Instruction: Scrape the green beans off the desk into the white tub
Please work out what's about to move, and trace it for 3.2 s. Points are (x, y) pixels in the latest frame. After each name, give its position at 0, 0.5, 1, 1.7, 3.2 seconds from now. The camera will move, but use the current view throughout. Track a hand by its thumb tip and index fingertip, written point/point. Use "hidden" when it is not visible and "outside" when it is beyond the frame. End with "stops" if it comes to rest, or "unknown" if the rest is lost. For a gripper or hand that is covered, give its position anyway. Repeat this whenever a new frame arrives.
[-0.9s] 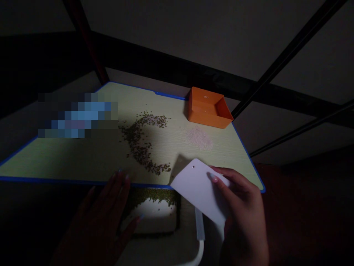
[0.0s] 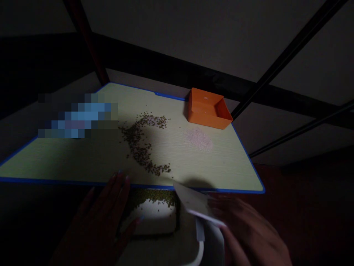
white plastic scraper: (199, 205) (190, 203) (193, 195) (205, 195) (181, 204)
right hand: (224, 222)/(213, 215) (209, 218)/(198, 217) (212, 213)/(200, 207) (225, 217)/(218, 211) (195, 218)/(186, 219)

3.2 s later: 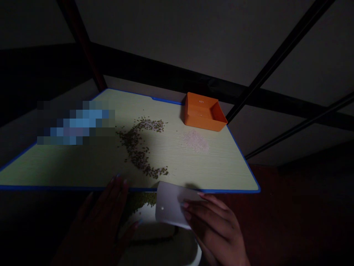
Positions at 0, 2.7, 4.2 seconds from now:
white plastic scraper: (178, 205) (183, 157) (159, 211)
right hand: (192, 218)/(183, 219) (190, 169)/(183, 164) (176, 223)/(166, 217)

